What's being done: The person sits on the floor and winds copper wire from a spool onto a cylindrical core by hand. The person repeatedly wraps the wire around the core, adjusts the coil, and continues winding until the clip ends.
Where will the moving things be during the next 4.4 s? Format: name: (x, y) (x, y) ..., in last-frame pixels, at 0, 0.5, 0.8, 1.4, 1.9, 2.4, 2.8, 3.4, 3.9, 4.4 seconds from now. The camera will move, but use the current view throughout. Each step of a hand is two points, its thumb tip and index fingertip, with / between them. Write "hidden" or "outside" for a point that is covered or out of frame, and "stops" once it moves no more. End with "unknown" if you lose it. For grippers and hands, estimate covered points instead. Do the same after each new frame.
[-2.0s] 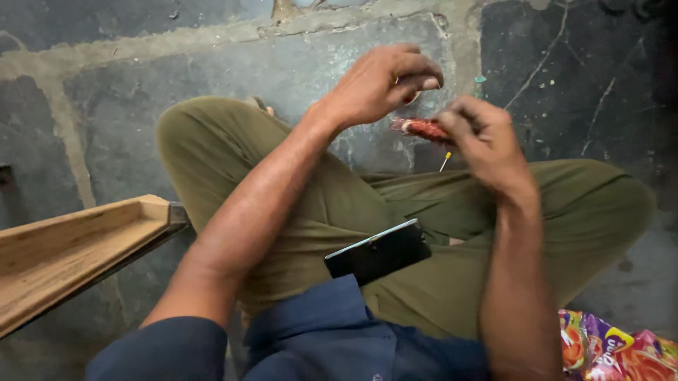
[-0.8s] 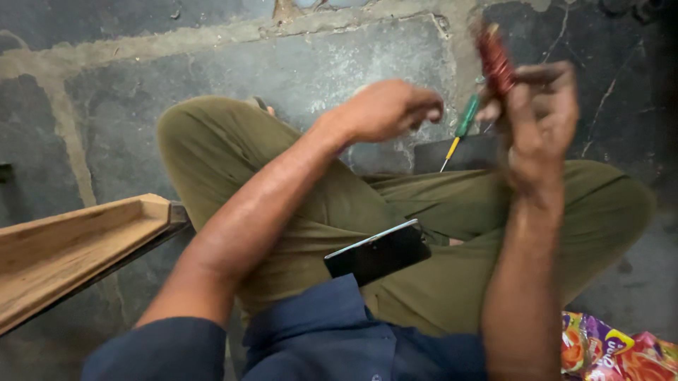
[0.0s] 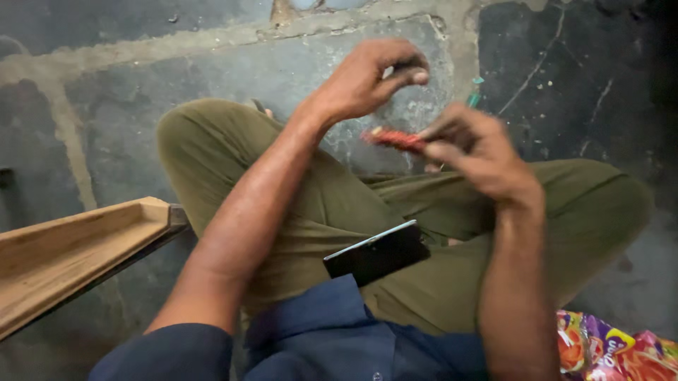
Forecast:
cylindrical core wound with copper wire: (403, 141) (416, 126) (476, 71) (490, 76) (492, 66) (554, 48) (432, 136) (471, 96) (431, 116) (431, 121)
small white spool of copper wire: hidden hidden hidden hidden (399, 92) (423, 90) (396, 78) (351, 57) (413, 60) (427, 78)
left hand: (422, 79)/(420, 69) (427, 87)/(432, 73) (443, 126)/(444, 120) (446, 118)/(451, 113) (440, 137)/(446, 131) (418, 127)/(424, 125) (414, 48)/(415, 44) (415, 92)/(442, 75) (414, 48)/(422, 38) (423, 67)/(427, 64)
right hand: (430, 151)/(431, 138) (435, 131)/(437, 125) (494, 85)/(506, 77) (501, 75)/(511, 76) (509, 78)/(516, 77) (563, 66)/(561, 70) (452, 156)/(455, 147) (498, 100)/(503, 102) (457, 133)/(463, 110) (453, 132)/(462, 109)

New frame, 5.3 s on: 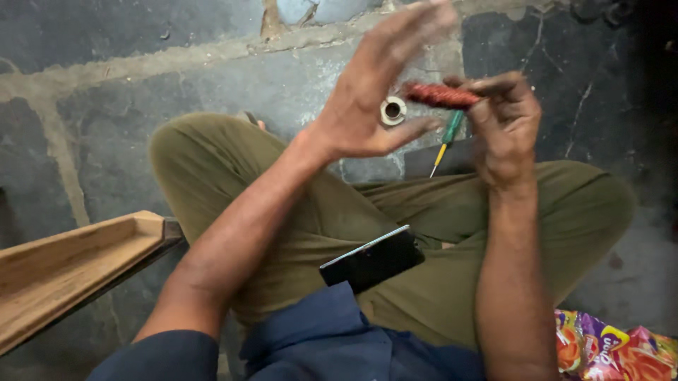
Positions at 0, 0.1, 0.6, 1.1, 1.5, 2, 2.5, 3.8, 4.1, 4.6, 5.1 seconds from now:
cylindrical core wound with copper wire: (447, 96) (448, 108) (397, 49) (378, 50) (378, 40) (395, 91) (405, 82) (485, 79) (447, 134) (427, 152) (493, 85)
small white spool of copper wire: (393, 110) (393, 110) (393, 110) (393, 110) (393, 110) (393, 110) (393, 110) hidden (407, 130) (375, 134) hidden
left hand: (430, 120)/(427, 38) (434, 127)/(457, 81) (404, 56)/(392, 26) (379, 51)/(376, 40) (386, 44)/(380, 15) (401, 89)/(402, 74) (410, 88)/(415, 56) (433, 164)/(453, 134) (429, 81)/(433, 70) (418, 79)/(429, 69) (417, 106)/(425, 101)
right hand: (482, 109)/(483, 94) (465, 107)/(468, 93) (418, 107)/(411, 106) (406, 134)/(408, 128) (403, 136)/(407, 137) (414, 130)/(413, 129) (411, 118)/(413, 117) (502, 97)/(504, 85) (465, 127)/(473, 118) (443, 161)/(447, 142) (506, 109)/(509, 100)

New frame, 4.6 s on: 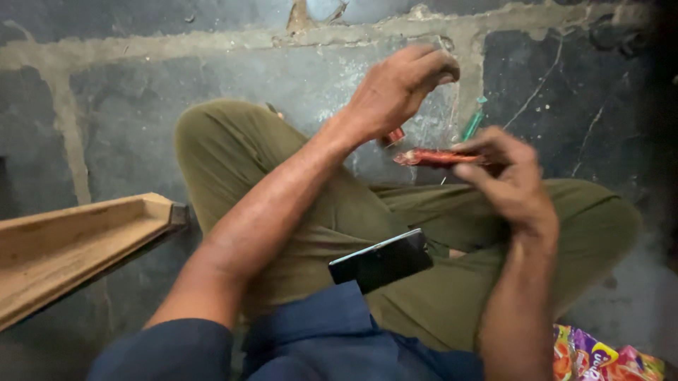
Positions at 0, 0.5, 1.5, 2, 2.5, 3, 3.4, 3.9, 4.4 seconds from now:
cylindrical core wound with copper wire: (441, 159) (514, 99) (499, 105) (465, 127) (482, 115) (446, 143) (496, 117) (472, 137) (445, 150)
left hand: (439, 87)/(451, 78) (434, 114)/(442, 109) (433, 123)/(445, 112) (441, 107)/(452, 98) (443, 106)/(452, 102) (436, 114)/(447, 110) (431, 120)/(445, 115) (430, 104)/(446, 99) (435, 100)/(446, 94)
right hand: (456, 170)/(461, 151) (525, 124)/(528, 116) (500, 108)/(509, 90) (469, 128)/(481, 120) (495, 116)/(499, 111) (450, 146)/(462, 134) (478, 112)/(498, 105) (467, 141)/(482, 131) (439, 159)/(447, 141)

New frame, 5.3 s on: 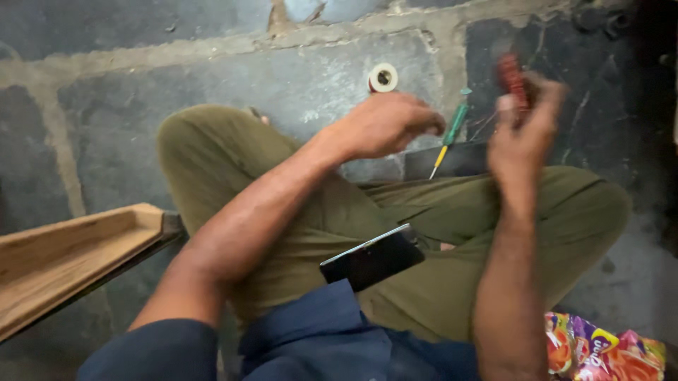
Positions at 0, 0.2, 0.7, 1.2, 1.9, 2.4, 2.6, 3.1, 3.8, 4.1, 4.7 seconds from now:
cylindrical core wound with copper wire: (515, 85) (421, 143) (431, 123) (441, 119) (390, 36) (383, 82) (421, 136) (421, 130) (389, 64) (419, 83) (407, 74)
small white spool of copper wire: (382, 78) (384, 81) (389, 87) (394, 94) (394, 94) (401, 114) (403, 123) (411, 148) (403, 141) stops
left hand: (428, 127)/(441, 124) (418, 74)/(430, 65) (427, 106)/(432, 95) (421, 55)/(438, 59) (394, 54)/(390, 24) (381, 82)/(385, 64) (411, 142)/(420, 123) (408, 131)/(412, 112) (390, 76)/(389, 49) (411, 104)/(413, 72) (392, 85)/(408, 51)
right hand: (501, 99)/(521, 80) (426, 158)/(430, 139) (442, 133)/(448, 118) (471, 128)/(466, 118) (414, 130)/(412, 118) (408, 133)/(408, 130) (444, 104)/(439, 103) (434, 111)/(432, 118) (421, 124)/(419, 125) (420, 117)/(417, 120) (409, 123)/(407, 120)

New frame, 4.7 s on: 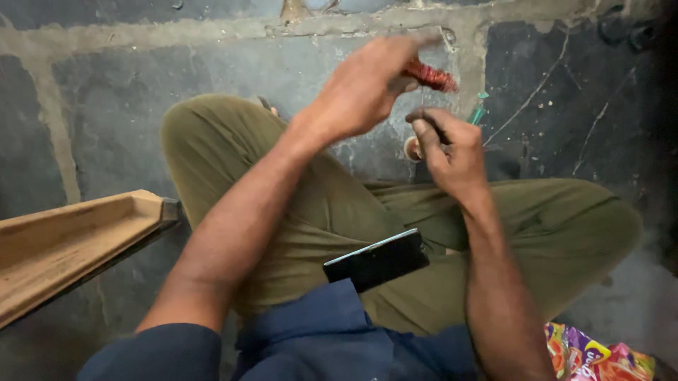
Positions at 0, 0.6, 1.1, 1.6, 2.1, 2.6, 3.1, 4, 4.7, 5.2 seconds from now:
cylindrical core wound with copper wire: (426, 74) (449, 80) (513, 89) (592, 76) (462, 117) (451, 154) (424, 165) (479, 117) (433, 138) (485, 94)
left hand: (409, 85)/(430, 50) (431, 92)/(452, 57) (450, 148)/(455, 75) (443, 140)/(450, 127) (431, 37)/(414, 19) outside (439, 80)/(438, 71) (448, 127)/(458, 116) (439, 98)/(443, 92) (461, 117)/(488, 80)
right hand: (422, 124)/(420, 121) (445, 120)/(451, 95) (534, 97)/(514, 92) (604, 101)/(595, 98) (475, 116)/(480, 107) (474, 149)/(467, 139) (441, 170)/(443, 155) (476, 116)/(487, 108) (455, 139)/(461, 129) (483, 106)/(504, 99)

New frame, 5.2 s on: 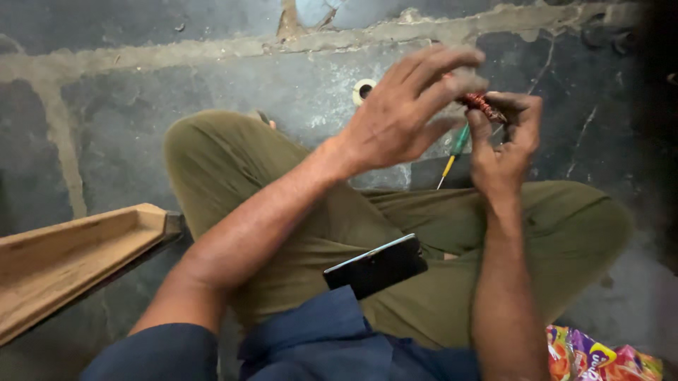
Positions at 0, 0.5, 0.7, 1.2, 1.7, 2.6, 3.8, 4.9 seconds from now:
cylindrical core wound with copper wire: (476, 102) (444, 74) (405, 83) (426, 127) (422, 51) (427, 115) (435, 93) (441, 147)
left hand: (452, 124)/(475, 88) (438, 89)/(452, 44) (410, 92)/(408, 77) (416, 144)/(450, 117) (425, 76)/(436, 41) (424, 129)/(438, 103) (420, 118)/(428, 84) (436, 145)/(434, 129)
right hand: (475, 113)/(494, 105) (417, 137)/(425, 99) (432, 133)/(431, 128) (463, 100)/(460, 96) (485, 100)/(478, 111) (441, 125)/(434, 121) (438, 119)/(432, 112) (463, 118)/(458, 112)

